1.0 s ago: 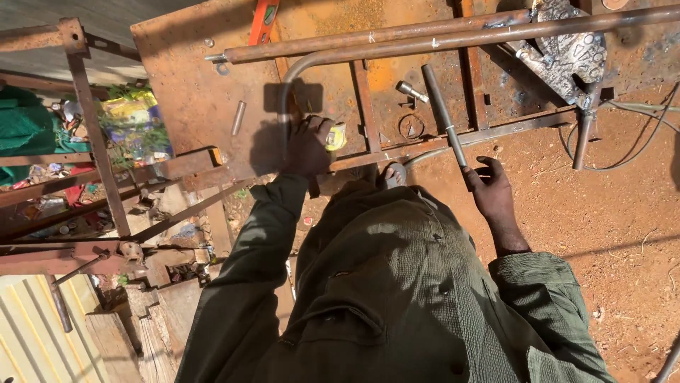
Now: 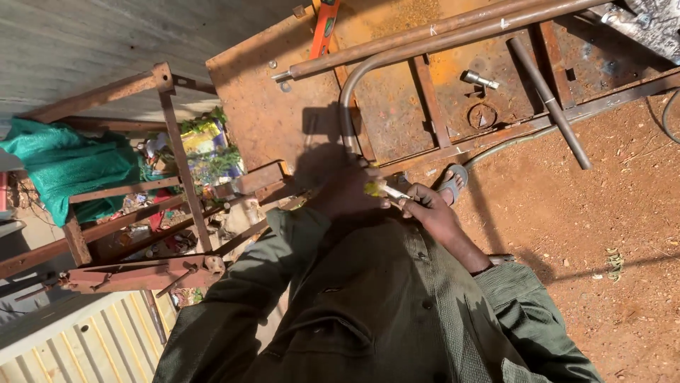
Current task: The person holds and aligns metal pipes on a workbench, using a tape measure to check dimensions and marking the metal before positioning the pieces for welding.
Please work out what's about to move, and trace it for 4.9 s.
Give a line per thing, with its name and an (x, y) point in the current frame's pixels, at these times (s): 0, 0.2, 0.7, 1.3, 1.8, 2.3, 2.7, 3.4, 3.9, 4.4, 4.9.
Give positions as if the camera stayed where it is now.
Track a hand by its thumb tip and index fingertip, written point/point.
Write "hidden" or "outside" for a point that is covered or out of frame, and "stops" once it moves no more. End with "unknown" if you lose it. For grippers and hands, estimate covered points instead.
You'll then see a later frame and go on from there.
yellow tape measure: (374, 188) (324, 156) (322, 148) (393, 145) (473, 169) (446, 157) (451, 172) stops
bent metal pipe: (393, 53) (393, 53) (391, 61) (499, 102) (574, 155) stops
white chalk stick: hidden hidden hidden hidden hidden hidden hidden hidden (364, 295) (378, 301) (394, 307)
left hand: (389, 207)/(383, 188) (328, 155)/(330, 145) (314, 148)/(322, 135) (396, 152)/(401, 142) (478, 174)/(481, 166) (451, 171)/(453, 162) (451, 179)/(461, 168) (450, 182)/(462, 169) (446, 176)/(457, 167) (446, 173)/(455, 163) (450, 175)/(461, 164)
right hand: (406, 206)/(406, 206) (373, 207)/(370, 207) (386, 173)/(378, 172) (455, 218)/(447, 219) (523, 232)/(523, 230) (492, 372)/(464, 362) (395, 380)/(390, 353) (355, 342)/(364, 342) (368, 354)/(383, 353) (365, 352)/(366, 348) (388, 361)/(388, 358)

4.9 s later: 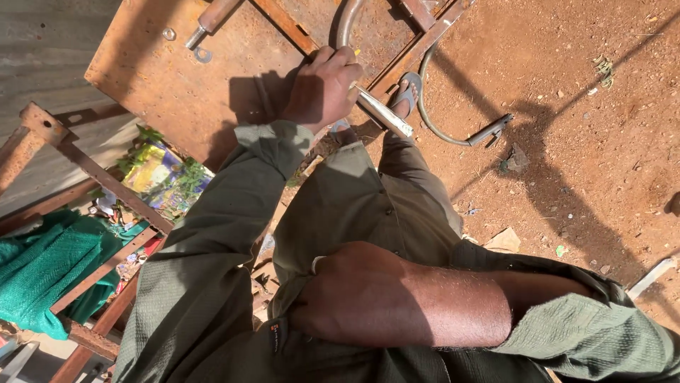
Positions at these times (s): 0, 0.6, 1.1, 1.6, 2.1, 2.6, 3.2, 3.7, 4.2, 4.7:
yellow tape measure: (352, 87) (355, 86) (365, 80) (377, 79) (381, 81) (381, 80) (375, 83) (375, 82) (295, 136) (235, 121)
white chalk stick: (318, 264) (342, 259) (423, 152) (435, 130) (431, 125) (428, 126) (423, 128) (414, 138) (423, 116) (321, 22)
left hand: (356, 90)/(360, 72) (357, 88)/(368, 66) (367, 86)/(379, 65) (382, 84)/(386, 64) (386, 86)/(390, 68) (385, 86)/(388, 69) (382, 88)/(384, 70) (382, 87)/(384, 70) (313, 135)/(298, 107) (231, 107)/(228, 94)
right hand: (327, 319)/(328, 316) (341, 319)/(341, 311) (423, 161)/(419, 149) (436, 136)/(443, 131) (436, 126)/(442, 127) (434, 128)/(441, 129) (428, 132)/(435, 132) (418, 139)/(424, 136) (426, 122)/(428, 120) (341, 48)/(341, 22)

